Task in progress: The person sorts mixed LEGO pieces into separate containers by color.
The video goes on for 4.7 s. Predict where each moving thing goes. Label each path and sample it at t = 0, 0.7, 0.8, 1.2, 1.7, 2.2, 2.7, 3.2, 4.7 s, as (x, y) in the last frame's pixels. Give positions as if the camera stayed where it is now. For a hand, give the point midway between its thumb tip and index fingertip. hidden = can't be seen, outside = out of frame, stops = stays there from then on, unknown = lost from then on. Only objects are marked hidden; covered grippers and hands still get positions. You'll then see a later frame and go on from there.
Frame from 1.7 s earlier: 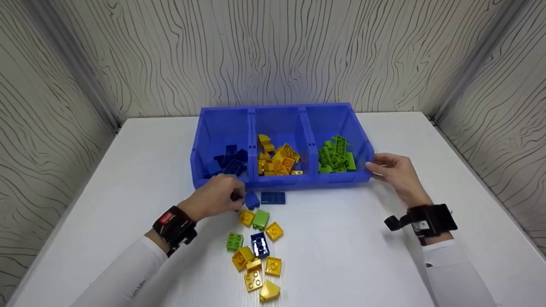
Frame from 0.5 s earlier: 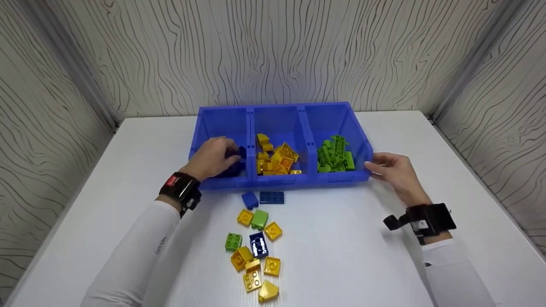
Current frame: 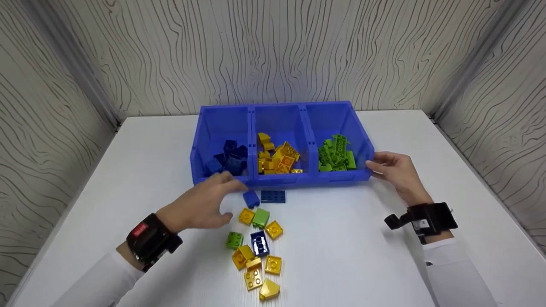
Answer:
green square brick: (235, 240) (244, 218) (250, 210) (300, 178) hidden hidden hidden hidden hidden
left hand: (248, 211) (255, 234) (261, 228) (312, 192) (343, 168) (337, 166) (280, 215) (278, 229) unknown

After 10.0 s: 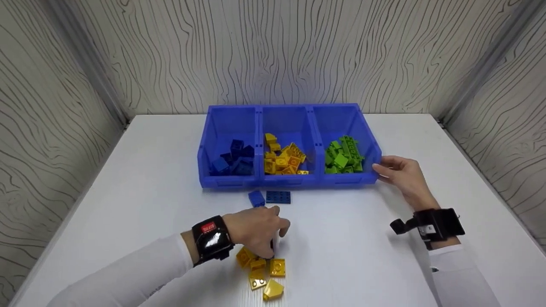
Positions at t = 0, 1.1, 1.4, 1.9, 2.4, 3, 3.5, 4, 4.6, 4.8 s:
glossy dark blue brick: (271, 245) (236, 166) (235, 155) hidden hidden hidden hidden hidden hidden hidden
small blue brick: (257, 199) (257, 199) (257, 199) (257, 199) (258, 202) (244, 210) (250, 197) (244, 153) hidden hidden
left hand: (282, 253) (248, 181) (246, 169) (258, 179) (269, 218) (259, 222) (261, 210) (256, 166) (278, 192) (288, 208)

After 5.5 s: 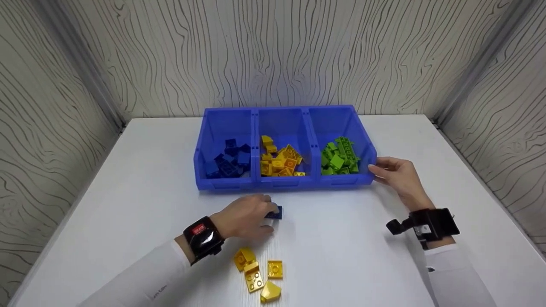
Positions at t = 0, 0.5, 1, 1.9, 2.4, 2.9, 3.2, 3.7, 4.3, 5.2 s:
flat dark blue plate: (274, 212) (275, 211) (237, 167) (231, 157) stops
tall yellow brick: (244, 258) (244, 258) (244, 258) (244, 258) (249, 252) (279, 196) (296, 167) stops
yellow square brick: (251, 267) (251, 267) (251, 267) (251, 267) (251, 267) (251, 267) (251, 267) (251, 267) (252, 262) (279, 177)
left hand: (282, 229) (283, 222) (250, 181) (257, 236) (258, 265) (288, 208) (306, 179) (310, 175) (265, 266) (292, 191)

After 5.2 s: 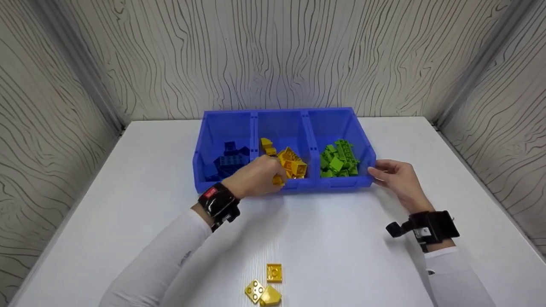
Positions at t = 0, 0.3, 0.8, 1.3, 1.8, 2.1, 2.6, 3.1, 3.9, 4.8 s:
yellow square brick: (278, 180) (286, 161) hidden hidden hidden hidden hidden hidden hidden hidden
yellow square brick: (274, 273) (274, 273) (274, 273) (276, 273) (283, 242) (286, 205) (285, 165) hidden hidden hidden
yellow sloped brick: (270, 296) (270, 296) (270, 296) (270, 296) (270, 296) (270, 296) (270, 296) (270, 296) (277, 296) (286, 185)
left hand: (291, 193) (293, 177) (304, 197) (286, 280) (289, 260) (294, 223) (293, 180) (298, 191) outside (295, 199)

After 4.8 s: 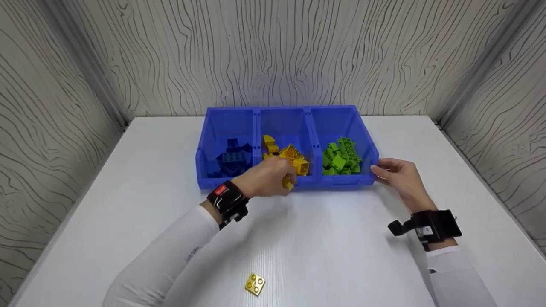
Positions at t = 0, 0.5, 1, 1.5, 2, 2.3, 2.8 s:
yellow four-stud brick: (254, 284) (254, 284) (254, 284) (261, 290) (279, 240) (288, 195) hidden
left hand: (297, 196) (301, 161) (302, 226) outside (285, 257) (297, 213) unknown

